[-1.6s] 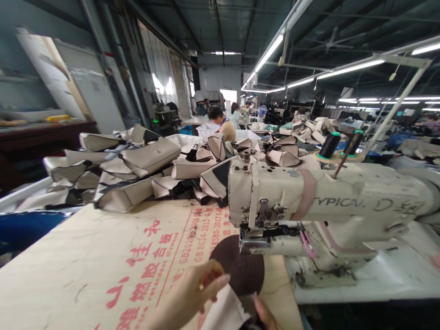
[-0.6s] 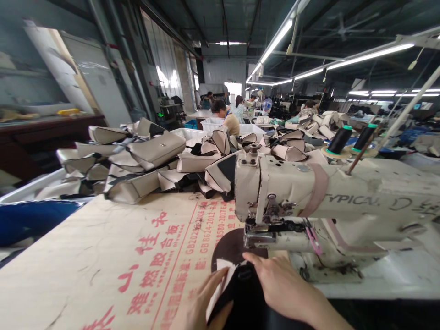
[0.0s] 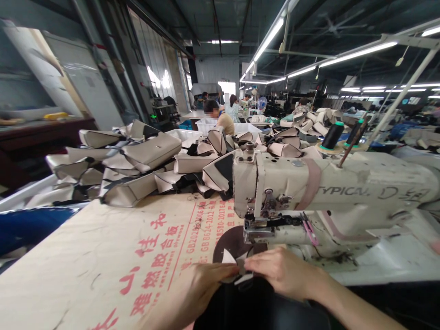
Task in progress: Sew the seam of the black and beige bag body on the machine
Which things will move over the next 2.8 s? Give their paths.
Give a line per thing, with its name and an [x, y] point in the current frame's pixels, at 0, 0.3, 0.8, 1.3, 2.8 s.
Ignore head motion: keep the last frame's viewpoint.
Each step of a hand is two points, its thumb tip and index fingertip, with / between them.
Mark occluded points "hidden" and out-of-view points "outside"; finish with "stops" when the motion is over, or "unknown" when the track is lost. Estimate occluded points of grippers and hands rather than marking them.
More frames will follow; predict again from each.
black and beige bag body: [244, 301] [249, 294] [252, 295] [250, 294] [252, 297]
left hand: [224, 279]/[245, 273] [237, 277]/[245, 271] [248, 256]/[238, 275] [247, 256]/[239, 276] [241, 270]/[244, 267]
right hand: [256, 273]/[241, 273] [259, 270]/[247, 269] [260, 273]/[260, 279] [261, 270]/[256, 261] [265, 265]/[252, 262]

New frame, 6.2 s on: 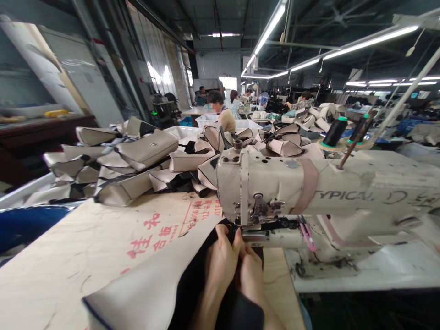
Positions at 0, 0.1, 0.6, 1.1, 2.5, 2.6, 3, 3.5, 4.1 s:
black and beige bag body: [180, 286] [181, 280] [181, 277] [185, 274] [179, 276] stops
right hand: [239, 242]/[232, 243] [240, 242]/[232, 242] [240, 241]/[233, 241] [240, 241]/[232, 242] [240, 239]/[236, 248] [241, 238]/[236, 250] [240, 235]/[235, 251] [381, 252]/[386, 234] [379, 266]/[382, 246]

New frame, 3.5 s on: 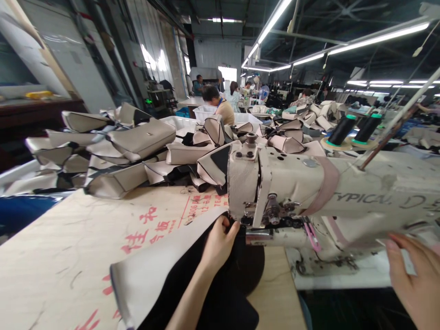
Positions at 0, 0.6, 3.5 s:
black and beige bag body: [180, 275] [181, 277] [139, 285]
left hand: [237, 223]/[230, 230] [240, 226]/[232, 231] [182, 298]/[184, 296]
right hand: [389, 253]/[394, 236] [384, 267]/[389, 248] [229, 258]/[237, 228]

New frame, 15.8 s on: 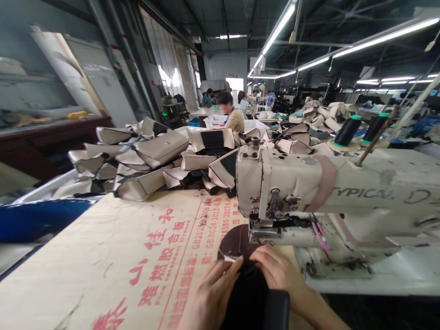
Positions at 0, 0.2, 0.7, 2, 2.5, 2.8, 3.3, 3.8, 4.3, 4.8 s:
black and beige bag body: [247, 298] [248, 298] [241, 295] [222, 254] [194, 267] [192, 276] [196, 253] [203, 256] [206, 259] [207, 260]
right hand: [259, 264]/[249, 265] [259, 264]/[250, 264] [258, 260]/[251, 263] [252, 233]/[244, 236] [251, 235]/[245, 240] unknown

